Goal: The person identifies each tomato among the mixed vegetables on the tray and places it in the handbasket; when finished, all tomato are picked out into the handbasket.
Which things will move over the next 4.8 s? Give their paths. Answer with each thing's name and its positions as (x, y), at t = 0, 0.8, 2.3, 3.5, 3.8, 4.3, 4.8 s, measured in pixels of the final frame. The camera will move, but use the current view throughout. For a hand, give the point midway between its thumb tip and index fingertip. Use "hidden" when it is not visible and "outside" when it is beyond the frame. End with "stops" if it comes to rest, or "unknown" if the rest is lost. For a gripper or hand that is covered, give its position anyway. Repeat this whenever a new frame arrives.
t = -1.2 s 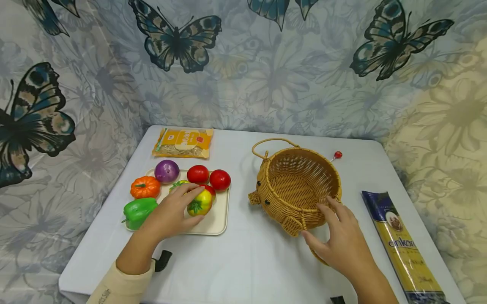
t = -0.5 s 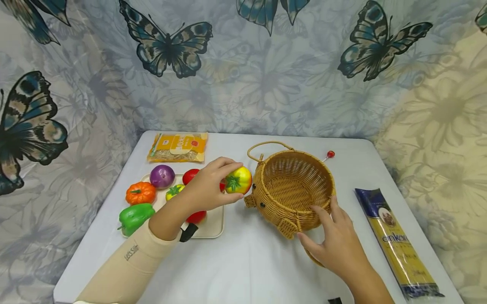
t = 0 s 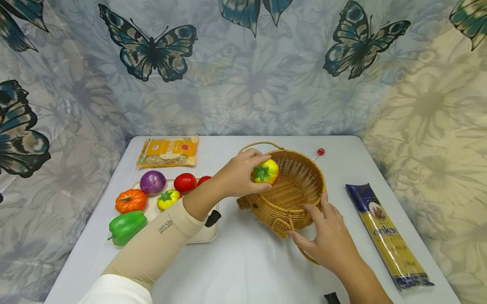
yellow-red tomato with green stem: (266, 172) (280, 188) (279, 205) stops
red tomato: (205, 182) (205, 182) (213, 186) (213, 183) (219, 177) (235, 167) (263, 168)
left hand: (278, 172) (292, 185) (225, 186) (224, 184) (230, 178) (246, 168) (274, 169)

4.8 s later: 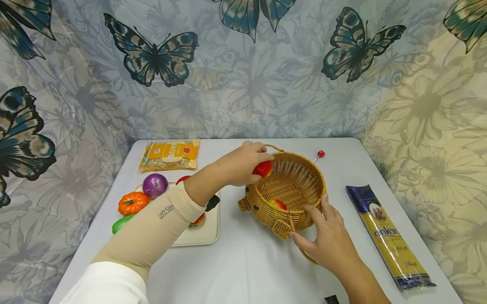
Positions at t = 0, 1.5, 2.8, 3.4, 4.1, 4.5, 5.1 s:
red tomato: (263, 167) (280, 185) stops
red tomato with yellow patch: (197, 220) (197, 220) (197, 220) (194, 213) (201, 200) (217, 187) (253, 173)
left hand: (274, 170) (275, 181) (212, 209) (204, 217) (214, 203) (229, 191) (263, 177)

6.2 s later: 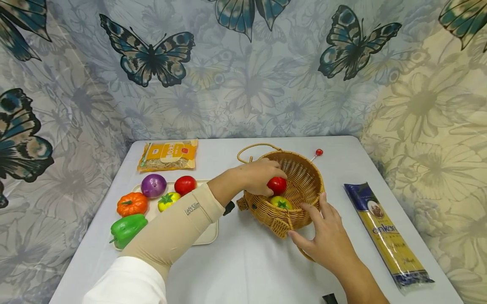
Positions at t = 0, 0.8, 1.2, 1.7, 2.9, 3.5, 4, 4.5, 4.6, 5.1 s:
red and yellow tomato: (185, 185) (185, 185) (185, 185) (185, 185) (188, 183) (204, 171) (230, 166) (263, 171) (269, 174) (280, 188)
left hand: (286, 187) (265, 174) (239, 175) (213, 179) (199, 184) (216, 173) (243, 168) (274, 174) (280, 176) (291, 187)

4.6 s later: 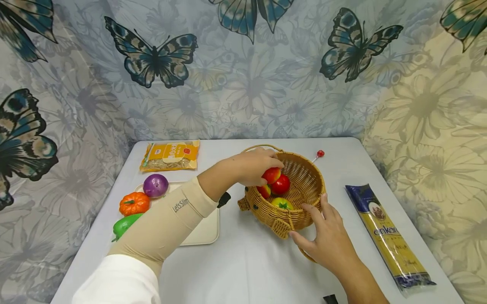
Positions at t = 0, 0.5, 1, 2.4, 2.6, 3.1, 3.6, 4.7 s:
red and yellow tomato: (271, 175) (282, 188) (298, 193) stops
yellow-red tomato with green stem: (173, 202) (173, 202) (173, 202) (173, 202) (174, 203) (175, 202) (184, 195) (248, 169)
left hand: (282, 177) (292, 188) (287, 185) (194, 198) (188, 202) (187, 203) (195, 197) (261, 171)

